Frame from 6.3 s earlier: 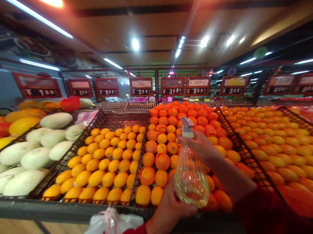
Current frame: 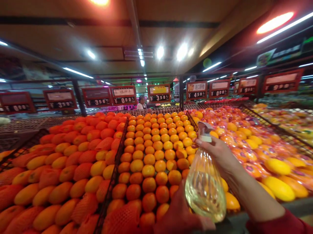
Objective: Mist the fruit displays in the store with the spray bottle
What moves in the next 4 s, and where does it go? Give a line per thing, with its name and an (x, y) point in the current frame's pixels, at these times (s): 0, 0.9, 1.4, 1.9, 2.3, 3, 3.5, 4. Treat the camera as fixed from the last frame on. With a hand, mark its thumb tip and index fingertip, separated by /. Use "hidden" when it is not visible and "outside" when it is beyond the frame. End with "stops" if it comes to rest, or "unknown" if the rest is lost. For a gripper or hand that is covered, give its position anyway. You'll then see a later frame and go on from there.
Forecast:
clear spray bottle: (204, 177) (182, 174) (162, 179) (147, 186) (139, 190) (145, 200) (162, 196) (182, 202)
left hand: outside/(206, 179) (190, 220)/(185, 174) (167, 230)/(167, 180) outside/(150, 186) outside/(147, 193) outside/(154, 206) outside/(166, 200) outside/(177, 203)
right hand: (195, 140)/(197, 141) (175, 139)/(180, 141) (154, 143)/(159, 143) (136, 151)/(141, 150) (126, 157)/(132, 156) (128, 164)/(135, 161) (149, 158)/(155, 159) (170, 159)/(174, 158)

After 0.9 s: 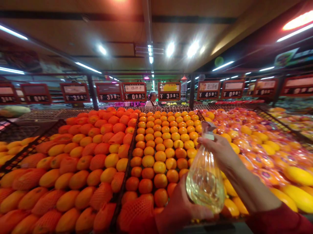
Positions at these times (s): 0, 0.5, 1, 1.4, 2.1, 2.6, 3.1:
clear spray bottle: (205, 173) (185, 177) (169, 181) (161, 185) (167, 194) (183, 193) (203, 201)
left hand: (219, 219)/(207, 173) (195, 226)/(188, 178) outside/(170, 182) outside/(166, 188) (177, 233)/(174, 201) outside/(184, 197) outside/(193, 201)
right hand: (197, 138)/(201, 140) (175, 141)/(178, 141) (157, 147)/(161, 146) (148, 151)/(152, 151) (151, 159)/(156, 157) (170, 154)/(175, 156) (193, 157)/(194, 157)

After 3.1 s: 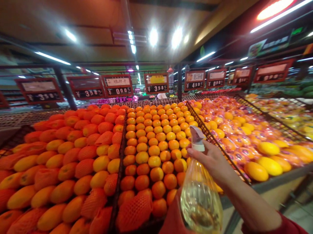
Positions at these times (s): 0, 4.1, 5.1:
clear spray bottle: (200, 187) outside outside
right hand: (187, 148)/(189, 147) outside outside

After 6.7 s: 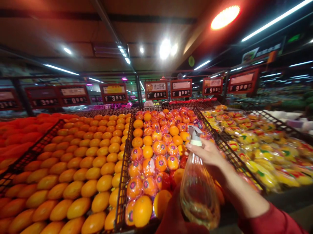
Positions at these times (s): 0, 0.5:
clear spray bottle: (199, 183) (177, 179)
left hand: outside/(199, 179) (192, 231)/(180, 176)
right hand: (184, 146)/(188, 144) (162, 146)/(167, 144)

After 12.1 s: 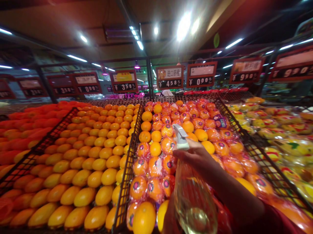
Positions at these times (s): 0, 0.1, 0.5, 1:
right hand: (174, 152)/(178, 157) (172, 153)/(176, 157) (168, 154)/(173, 157) (168, 153)/(172, 155)

